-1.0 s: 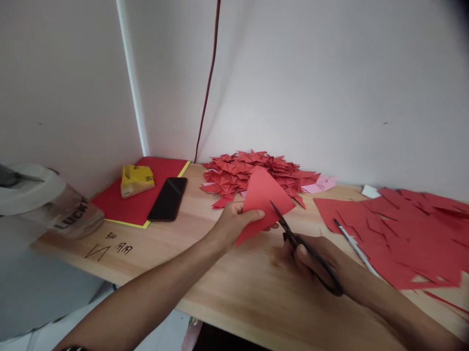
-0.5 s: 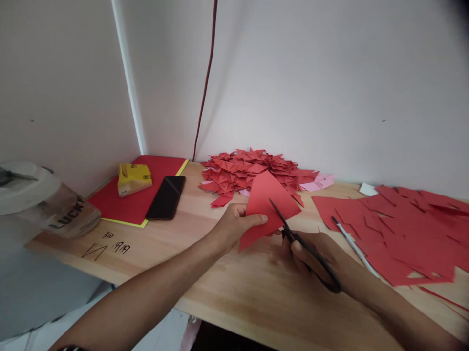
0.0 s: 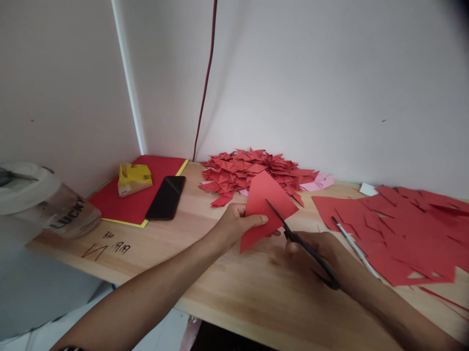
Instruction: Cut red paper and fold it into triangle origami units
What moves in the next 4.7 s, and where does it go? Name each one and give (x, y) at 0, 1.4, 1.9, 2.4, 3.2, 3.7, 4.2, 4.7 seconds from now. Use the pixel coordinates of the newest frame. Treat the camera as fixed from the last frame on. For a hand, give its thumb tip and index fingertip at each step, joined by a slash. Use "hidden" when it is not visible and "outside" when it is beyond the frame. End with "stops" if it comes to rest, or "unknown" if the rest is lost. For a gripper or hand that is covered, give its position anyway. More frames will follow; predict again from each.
black scissors: (299, 242) (297, 249) stops
red paper triangle: (264, 207) (265, 225) (266, 230) (266, 230) (266, 240) (267, 242) (268, 246) (270, 253)
red paper offcut strip: hidden hidden hidden hidden (287, 214) (287, 215) (289, 219) (293, 228)
left hand: (273, 220)/(276, 220) (268, 212)/(264, 220) (270, 216)/(269, 222) (270, 215)/(269, 221) (275, 223)/(274, 226) (275, 224)/(276, 228) (276, 224)/(275, 228) (284, 234)/(281, 240)
right hand: (287, 247)/(298, 264) (282, 250)/(293, 265) (282, 256)/(298, 266) (281, 251)/(300, 271) (283, 256)/(302, 271) (285, 250)/(302, 276) (283, 251)/(304, 275) (282, 251)/(304, 269)

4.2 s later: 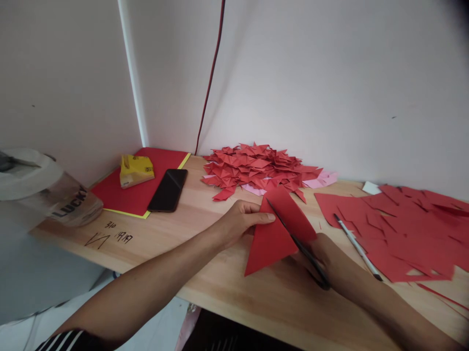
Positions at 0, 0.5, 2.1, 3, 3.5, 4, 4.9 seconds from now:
black scissors: (301, 246) (301, 245) (387, 223) (399, 227) (406, 229) stops
red paper triangle: (270, 239) (272, 246) (240, 201) (255, 214) (267, 227) (277, 242) (305, 227)
red paper offcut strip: (292, 214) (296, 222) (261, 217) hidden hidden hidden hidden
left hand: (279, 218)/(277, 222) (287, 228)/(283, 234) (243, 179)/(235, 186) (261, 194)/(256, 197) (274, 213)/(274, 206) (289, 230)/(279, 205) (291, 232)/(274, 243)
right hand: (285, 245)/(305, 268) (284, 244)/(305, 263) (364, 204)/(371, 217) (357, 212)/(350, 192) (283, 228)/(264, 220) (281, 218)/(282, 219) (310, 204)/(311, 213)

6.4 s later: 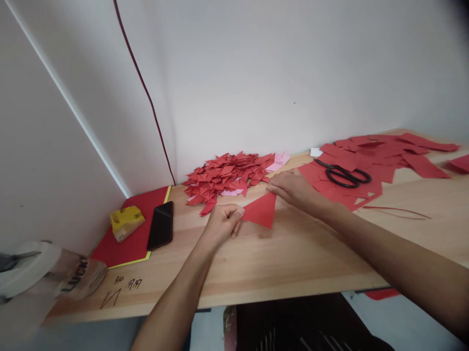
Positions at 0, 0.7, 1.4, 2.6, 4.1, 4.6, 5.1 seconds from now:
red paper triangle: (262, 210) (259, 195) (255, 210) (246, 199) stops
left hand: (246, 209)/(237, 230) (250, 206)/(249, 223) (249, 206)/(248, 213) (246, 208)/(245, 210) (249, 207)/(244, 212) stops
right hand: (267, 186)/(275, 196) (258, 193)/(263, 202) (256, 200)/(257, 206) (256, 201)/(258, 208) stops

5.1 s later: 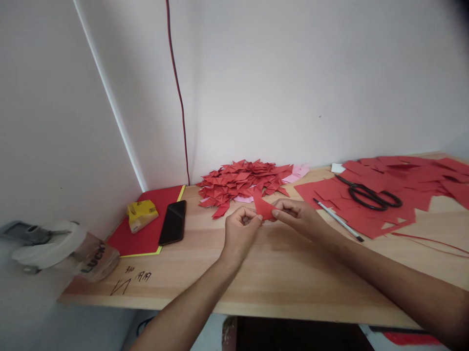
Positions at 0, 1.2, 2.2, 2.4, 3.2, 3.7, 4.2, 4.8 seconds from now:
red paper triangle: (263, 207) (281, 223) (283, 228) (282, 228) (267, 209) (260, 208) (271, 211) (272, 212)
left hand: (261, 216)/(258, 222) (273, 229)/(267, 230) (279, 230)/(272, 240) (275, 229)/(270, 240) (268, 218)/(264, 227) (261, 212)/(255, 222) (270, 218)/(265, 227) (271, 223)/(265, 228)
right hand: (272, 211)/(275, 221) (274, 210)/(278, 216) (274, 213)/(279, 220) (271, 212)/(278, 220) (272, 222)/(281, 228) (278, 207)/(280, 216) (273, 222)/(275, 227) (271, 223)/(272, 228)

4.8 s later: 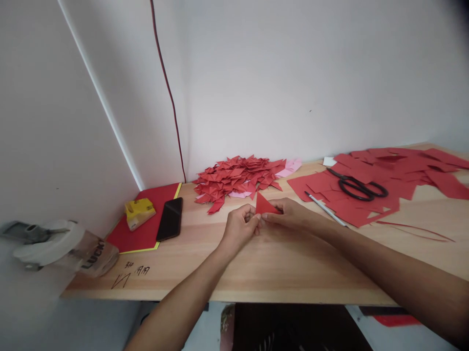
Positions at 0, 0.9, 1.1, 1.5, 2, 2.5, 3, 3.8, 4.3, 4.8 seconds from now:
red paper triangle: (264, 206) (255, 200) (255, 207) (258, 212) (263, 207) (259, 213) (260, 220) (261, 217) (267, 223) (268, 216)
left hand: (262, 216)/(257, 221) (257, 207)/(254, 213) (249, 207)/(255, 207) (249, 208)/(255, 207) (257, 213)/(260, 216) (253, 208)/(254, 213) (258, 211)/(259, 216) (258, 210)/(257, 216) (264, 214)/(258, 224) (263, 213)/(251, 226)
right hand: (262, 216)/(264, 221) (269, 204)/(271, 210) (273, 200)/(263, 201) (276, 199)/(262, 199) (267, 205)/(266, 212) (267, 202)/(261, 205) (264, 211)/(272, 221) (263, 208)/(278, 220) (266, 208)/(275, 217) (268, 201)/(279, 210)

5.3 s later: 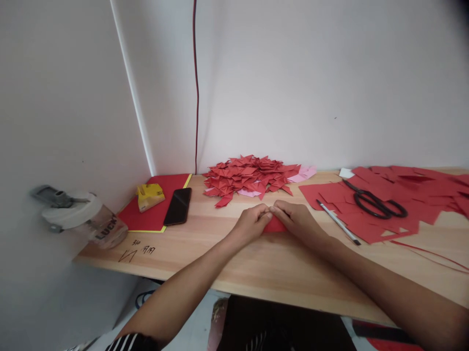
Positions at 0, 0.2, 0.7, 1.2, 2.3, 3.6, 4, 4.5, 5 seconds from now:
red paper triangle: (274, 224) (273, 225) (276, 217) (277, 212) (270, 220) stops
left hand: (272, 215)/(266, 222) (271, 215)/(264, 223) (271, 213)/(261, 224) (267, 211)/(258, 223) (267, 207)/(260, 218) stops
right hand: (272, 208)/(284, 219) (270, 209)/(281, 221) (275, 202)/(287, 213) (280, 198)/(290, 208) (269, 208)/(285, 218) (269, 208)/(286, 217) (270, 207)/(281, 217) (270, 208)/(280, 218) (271, 208)/(277, 217)

